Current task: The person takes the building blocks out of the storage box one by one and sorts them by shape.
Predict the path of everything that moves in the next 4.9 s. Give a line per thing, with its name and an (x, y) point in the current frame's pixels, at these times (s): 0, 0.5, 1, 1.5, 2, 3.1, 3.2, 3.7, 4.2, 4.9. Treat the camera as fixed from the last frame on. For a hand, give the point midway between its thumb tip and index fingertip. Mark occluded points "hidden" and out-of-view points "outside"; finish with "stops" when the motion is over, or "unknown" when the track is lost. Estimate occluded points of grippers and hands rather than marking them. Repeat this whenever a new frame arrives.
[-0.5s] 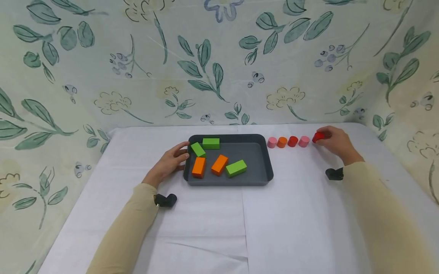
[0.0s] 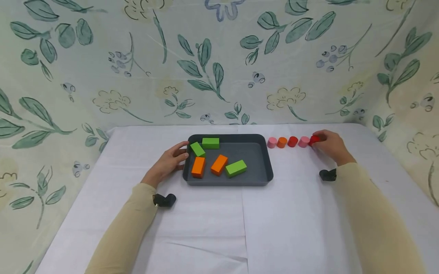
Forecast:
orange rectangular block: (219, 164) (219, 164) (219, 164) (219, 164) (219, 164) (219, 164) (219, 164) (216, 165) (215, 165) (215, 154)
right hand: (319, 140) (319, 141) (319, 142) (329, 128) (295, 104) (224, 162) (225, 163) (223, 164) (219, 166) (215, 154)

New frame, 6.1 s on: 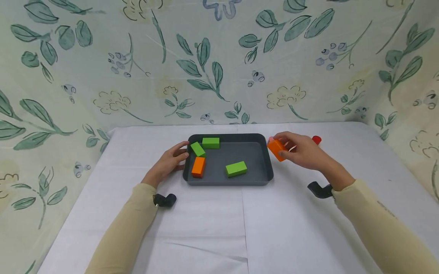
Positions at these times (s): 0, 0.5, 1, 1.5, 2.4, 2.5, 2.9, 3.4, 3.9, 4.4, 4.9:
orange rectangular block: (277, 150) (279, 157) (280, 160) (277, 159) stops
right hand: (281, 147) (281, 153) (282, 156) (279, 156) (278, 157) (278, 157) (278, 156) (282, 153) (250, 154) (237, 165) (231, 168)

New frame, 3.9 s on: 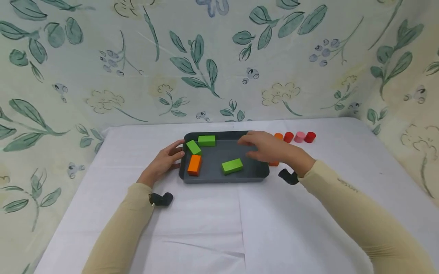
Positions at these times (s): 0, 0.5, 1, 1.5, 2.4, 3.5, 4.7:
green rectangular block: (232, 166) (230, 166) (228, 166) (226, 162) (245, 145) (293, 143) (287, 155)
right hand: (246, 151) (233, 163) (227, 165) (228, 162) (247, 144) (296, 143) (289, 155)

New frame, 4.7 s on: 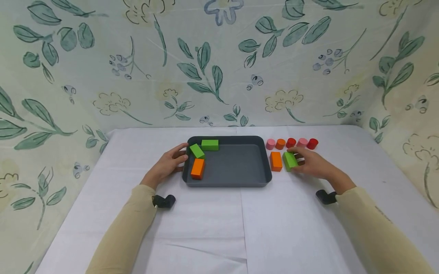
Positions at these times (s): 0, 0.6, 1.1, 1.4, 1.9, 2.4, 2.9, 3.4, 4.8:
orange rectangular block: (198, 169) (198, 169) (198, 169) (198, 169) (198, 169) (198, 169) (198, 168) (199, 167) (285, 137)
right hand: (292, 161) (291, 161) (292, 154) (270, 146) (218, 152) (202, 166) (199, 169) (200, 169) (286, 138)

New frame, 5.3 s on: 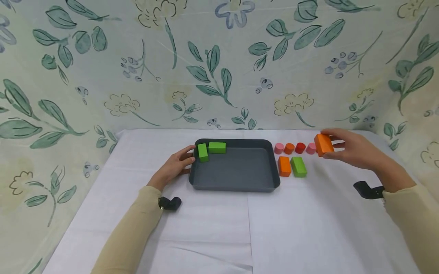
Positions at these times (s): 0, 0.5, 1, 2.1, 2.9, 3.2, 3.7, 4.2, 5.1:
orange rectangular block: (324, 145) (324, 160) (314, 166) stops
right hand: (324, 146) (326, 160) (315, 166) (314, 164) (301, 144) (273, 139) (235, 139) (210, 149) (205, 152)

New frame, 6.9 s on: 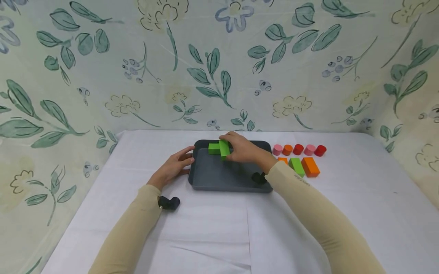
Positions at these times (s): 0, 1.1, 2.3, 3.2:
green rectangular block: (225, 149) (296, 142) (338, 157) (325, 165)
right hand: (226, 149) (299, 142) (341, 157) (328, 164)

